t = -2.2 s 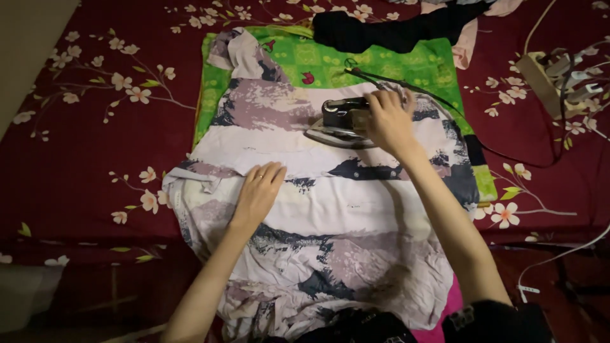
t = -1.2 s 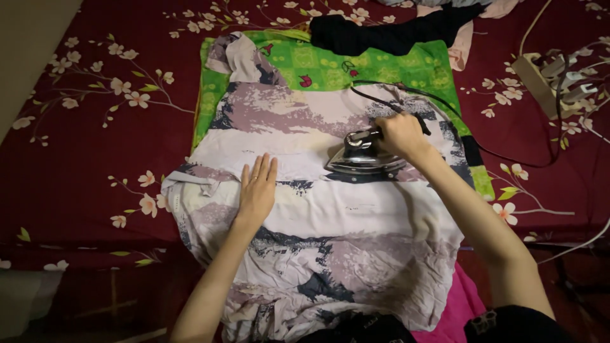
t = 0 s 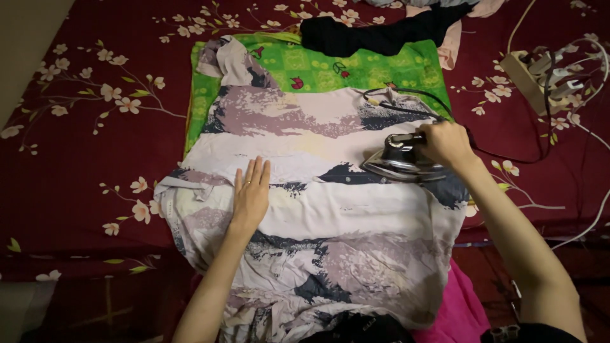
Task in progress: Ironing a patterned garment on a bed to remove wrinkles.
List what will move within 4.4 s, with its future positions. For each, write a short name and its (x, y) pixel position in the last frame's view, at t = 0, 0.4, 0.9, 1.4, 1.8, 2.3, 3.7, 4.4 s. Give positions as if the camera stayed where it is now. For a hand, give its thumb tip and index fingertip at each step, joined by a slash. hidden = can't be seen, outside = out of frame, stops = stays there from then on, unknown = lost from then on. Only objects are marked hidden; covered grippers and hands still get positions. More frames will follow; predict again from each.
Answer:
black and chrome clothes iron: (408, 159) (391, 144) (353, 142) (344, 150) (340, 160) (341, 155) (314, 142) (305, 158)
left hand: (263, 183)/(268, 162) (262, 183)/(267, 161) (262, 182)/(266, 162) (260, 183)/(263, 175) (246, 176)/(247, 178) (194, 179)/(188, 178) (181, 187)/(174, 163) (180, 187)/(166, 170)
right hand: (420, 146)/(421, 135) (401, 131)/(407, 121) (360, 126)/(358, 116) (349, 129)/(349, 125) (338, 135)/(343, 133) (342, 132)/(343, 130) (313, 116)/(318, 116) (303, 132)/(307, 132)

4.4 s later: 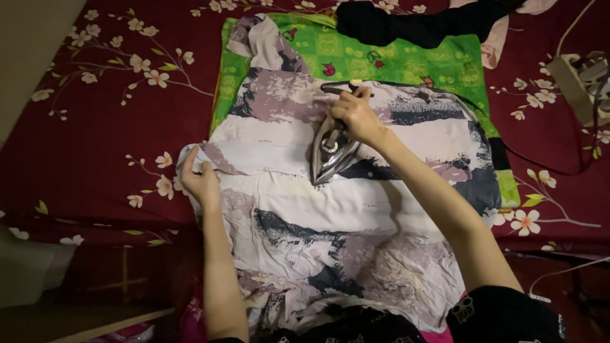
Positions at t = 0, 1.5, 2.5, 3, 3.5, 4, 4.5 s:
black and chrome clothes iron: (335, 146) (335, 126) (304, 129) (304, 129) (304, 129) (304, 129) (302, 133)
left hand: (205, 164)/(193, 145) (204, 167)/(189, 150) (219, 166)/(190, 155) (258, 173)/(259, 174) (248, 168)/(251, 167) (249, 178)/(251, 177) (240, 162)/(235, 159)
right hand: (333, 119)/(338, 120) (337, 100)/(345, 100) (328, 140)/(316, 111) (342, 177)/(345, 174) (351, 171)/(352, 167) (338, 150)/(338, 137) (309, 118)/(306, 111)

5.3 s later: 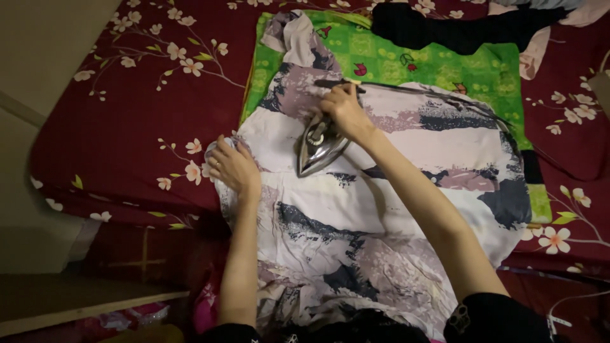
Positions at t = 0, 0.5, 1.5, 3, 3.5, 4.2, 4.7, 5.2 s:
black and chrome clothes iron: (323, 140) (329, 128) (305, 137) (277, 120) (290, 136) (287, 138) (272, 124) (296, 130)
left hand: (238, 145)/(220, 137) (233, 143)/(222, 142) (214, 140)/(211, 148) (209, 145)/(207, 147) (205, 155)/(203, 150) stops
right hand: (317, 112)/(325, 113) (331, 98)/(338, 102) (321, 123)/(320, 112) (295, 104)/(297, 101) (305, 124)/(311, 118) (302, 123)/(306, 118) (291, 106)/(291, 107) (314, 114)/(317, 112)

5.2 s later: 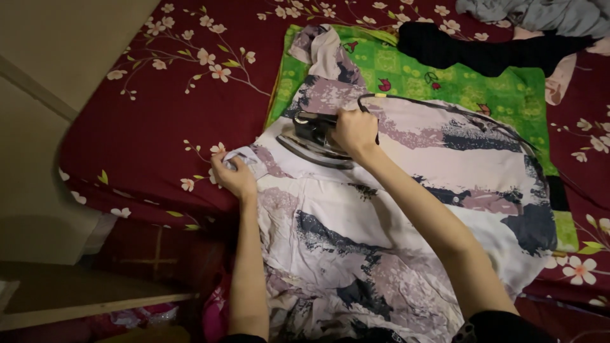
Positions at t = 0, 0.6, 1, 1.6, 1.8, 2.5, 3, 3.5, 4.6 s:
black and chrome clothes iron: (321, 139) (306, 121) (339, 130) (308, 112) (312, 118) (304, 129) (294, 137) (319, 142) (333, 128)
right hand: (338, 125)/(341, 123) (326, 106)/(326, 109) (359, 118)/(360, 115) (328, 98)/(328, 99) (333, 103)/(334, 104) (318, 119)/(325, 116) (307, 122)/(314, 122) (334, 128)/(340, 124) (355, 116)/(355, 116)

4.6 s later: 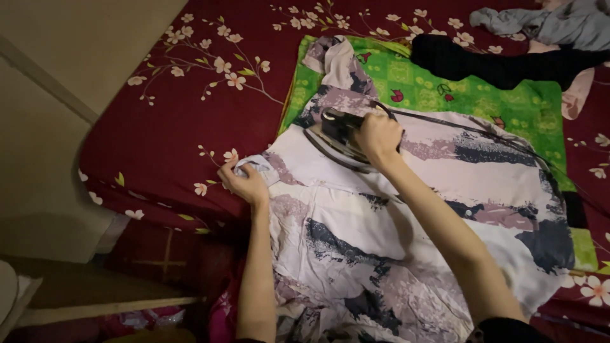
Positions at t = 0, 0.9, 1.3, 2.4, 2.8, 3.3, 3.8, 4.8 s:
black and chrome clothes iron: (346, 138) (335, 130) (370, 146) (353, 127) (358, 136) (348, 116) (357, 133) (375, 147)
left hand: (241, 165)/(237, 162) (241, 166)/(238, 162) (241, 166)/(239, 162) (260, 163)/(249, 146) (304, 159)/(301, 144) (301, 160)/(300, 146) (297, 161)/(294, 145) (289, 164)/(287, 151)
right hand: (367, 127)/(368, 127) (338, 119)/(329, 99) (373, 135)/(365, 114) (355, 111)/(353, 92) (365, 122)/(362, 102) (352, 100)/(351, 79) (362, 117)/(361, 95) (373, 133)/(371, 116)

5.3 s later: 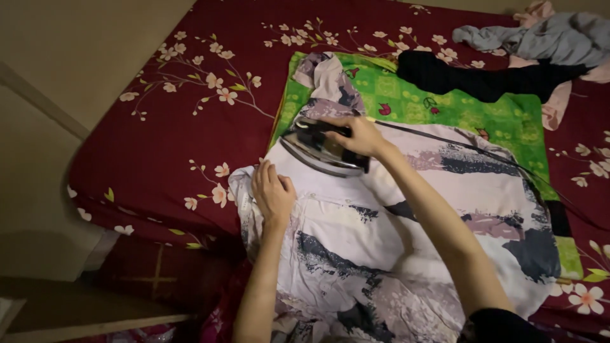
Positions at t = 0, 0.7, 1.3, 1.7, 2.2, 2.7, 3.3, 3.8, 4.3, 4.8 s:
black and chrome clothes iron: (325, 148) (350, 162) (306, 157) (317, 167) (310, 165) (364, 173) (358, 169) (373, 175) (399, 174) (393, 176)
left hand: (277, 178)/(273, 166) (273, 179)/(266, 166) (268, 185)/(257, 164) (265, 186)/(252, 165) (265, 183)/(253, 167) (264, 182)/(255, 167) (268, 183)/(264, 171) (267, 181)/(267, 173) stops
right hand: (326, 135)/(322, 120) (351, 152)/(343, 135) (300, 147)/(294, 132) (313, 155)/(306, 141) (307, 154)/(299, 138) (365, 163)/(356, 147) (359, 160)/(362, 147) (379, 167)/(385, 156) (407, 164)/(416, 157) (409, 160)/(411, 158)

